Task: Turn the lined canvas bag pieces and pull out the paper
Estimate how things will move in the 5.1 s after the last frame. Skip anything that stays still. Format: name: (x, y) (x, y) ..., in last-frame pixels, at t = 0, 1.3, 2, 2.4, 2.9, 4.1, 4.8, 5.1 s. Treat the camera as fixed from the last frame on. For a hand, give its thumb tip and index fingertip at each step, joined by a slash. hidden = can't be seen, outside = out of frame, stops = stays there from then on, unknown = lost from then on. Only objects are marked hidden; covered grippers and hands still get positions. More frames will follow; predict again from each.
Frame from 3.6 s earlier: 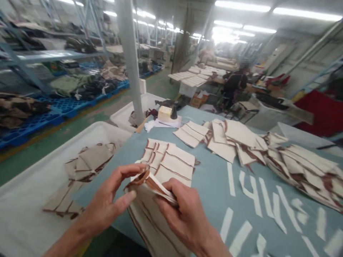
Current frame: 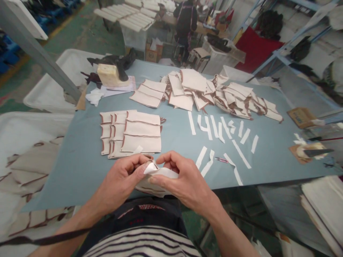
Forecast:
cream canvas bag piece with brown lining: (151, 183) (152, 195) (145, 188) (145, 184) (145, 181) (143, 182) (139, 182) (138, 176)
white paper strip: (158, 170) (163, 181) (161, 175) (158, 171) (157, 168) (155, 166) (153, 170) (154, 175)
left hand: (153, 165)/(151, 176) (151, 181)/(154, 193) (146, 173)/(147, 186) (144, 169)/(147, 180) (145, 167)/(147, 177) (142, 166)/(142, 177) (139, 172)/(142, 177) (142, 177)/(144, 181)
right hand: (151, 175)/(155, 167) (156, 187)/(157, 184) (154, 180)/(156, 187) (149, 174)/(152, 181) (150, 168)/(152, 173) (148, 166)/(151, 170) (142, 173)/(148, 173) (147, 176)/(149, 177)

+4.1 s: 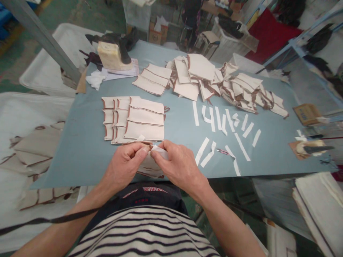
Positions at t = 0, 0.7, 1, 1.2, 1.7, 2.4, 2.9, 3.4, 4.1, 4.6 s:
cream canvas bag piece with brown lining: (150, 165) (147, 164) (146, 159) (148, 159) (151, 166) (145, 166) (145, 169) (148, 174) stops
white paper strip: (160, 151) (159, 155) (161, 159) (163, 161) (157, 166) (158, 174) (159, 177) (158, 176) (157, 173) (156, 172)
left hand: (149, 149)/(149, 160) (147, 155)/(149, 160) (150, 159)/(151, 164) (153, 159)/(154, 164) (150, 158)/(154, 165) (149, 169)/(159, 171) (152, 172)/(159, 173) (152, 169)/(154, 174) (152, 164)/(155, 172) (150, 162)/(154, 169)
right hand: (154, 151)/(156, 154) (149, 156)/(155, 157) (156, 159)/(158, 160) (156, 155)/(158, 160) (158, 157)/(156, 163) (162, 167)/(154, 172) (162, 168)/(155, 173) (155, 164)/(155, 169) (158, 165)/(157, 169) (154, 163)/(158, 169)

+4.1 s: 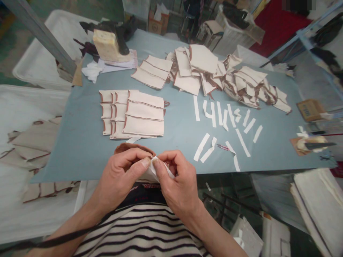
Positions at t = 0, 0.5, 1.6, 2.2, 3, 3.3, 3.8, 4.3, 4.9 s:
cream canvas bag piece with brown lining: (149, 171) (147, 170) (148, 159) (162, 177) (175, 195) (179, 205) (183, 210) (181, 205) (178, 196)
white paper strip: (155, 168) (155, 167) (155, 163) (158, 180) (176, 198) (181, 204) (183, 215) (179, 207) (178, 196)
left hand: (150, 159)/(154, 167) (149, 157)/(152, 164) (150, 154)/(150, 156) (151, 161)/(152, 165) (175, 177)/(173, 183) (182, 183)/(174, 194) (182, 192)/(176, 198) (182, 188)/(173, 191) (181, 176)/(167, 183)
right hand: (156, 159)/(156, 164) (153, 157)/(157, 163) (151, 163)/(150, 150) (160, 159)/(152, 158) (174, 175)/(168, 175) (181, 174)/(178, 179) (191, 179)/(186, 182) (188, 183)/(183, 185) (187, 167)/(183, 171)

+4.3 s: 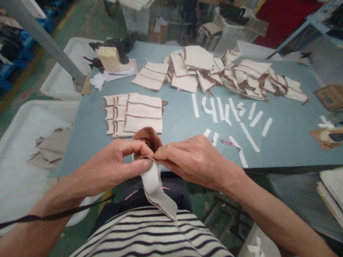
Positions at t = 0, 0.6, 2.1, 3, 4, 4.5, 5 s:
cream canvas bag piece with brown lining: (154, 177) (154, 171) (152, 162) (138, 158) (138, 139) (135, 139) (133, 141)
white paper strip: (152, 178) (154, 171) (150, 165) (141, 164) (141, 141) (140, 132) (146, 135)
left hand: (156, 162)/(151, 168) (157, 153)/(147, 162) (144, 146)/(146, 151) (136, 143)/(129, 157) (136, 129)/(118, 140) (135, 123)/(120, 135) unknown
right hand: (160, 157)/(158, 162) (163, 145)/(162, 152) (153, 151)/(152, 153) (148, 150)/(142, 153) (139, 125)/(138, 129) (138, 128)/(149, 139) (141, 136)/(148, 145)

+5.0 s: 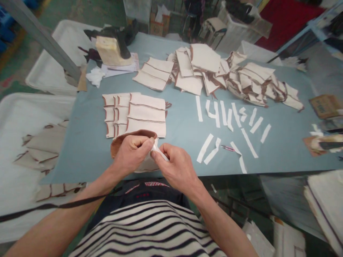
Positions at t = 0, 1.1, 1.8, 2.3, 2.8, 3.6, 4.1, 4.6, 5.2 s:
cream canvas bag piece with brown lining: (145, 157) (147, 159) (148, 160) (150, 159) (158, 155) (169, 199) (177, 199) (181, 193) (179, 184)
white paper strip: (158, 150) (160, 147) (161, 147) (165, 146) (156, 155) (153, 199) (171, 195) (173, 189) (171, 178)
right hand: (153, 152)/(161, 162) (152, 147)/(153, 153) (155, 148)/(159, 157) (155, 144)/(163, 158) (148, 176)/(154, 181) (157, 164)/(167, 174) (170, 174)/(185, 180) (179, 167)/(180, 174) (177, 158)/(174, 163)

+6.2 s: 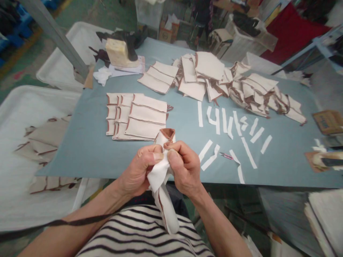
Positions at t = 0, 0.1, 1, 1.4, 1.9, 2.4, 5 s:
cream canvas bag piece with brown lining: (163, 180) (163, 180) (74, 181) outside outside outside hidden
white paper strip: (158, 173) (159, 170) (66, 198) outside outside hidden hidden
cream canvas bag piece with brown lining: (147, 118) (147, 118) (147, 118) (147, 118) (147, 118) (147, 118) (137, 143)
left hand: (169, 156)/(153, 164) (169, 152)/(154, 161) (83, 161)/(71, 181) outside outside outside (103, 133)/(107, 156)
right hand: (166, 152)/(164, 160) (168, 150)/(167, 159) (43, 184)/(77, 165) (75, 151)/(90, 151) (111, 161)/(120, 168) (117, 164)/(124, 173) (126, 154)/(120, 144)

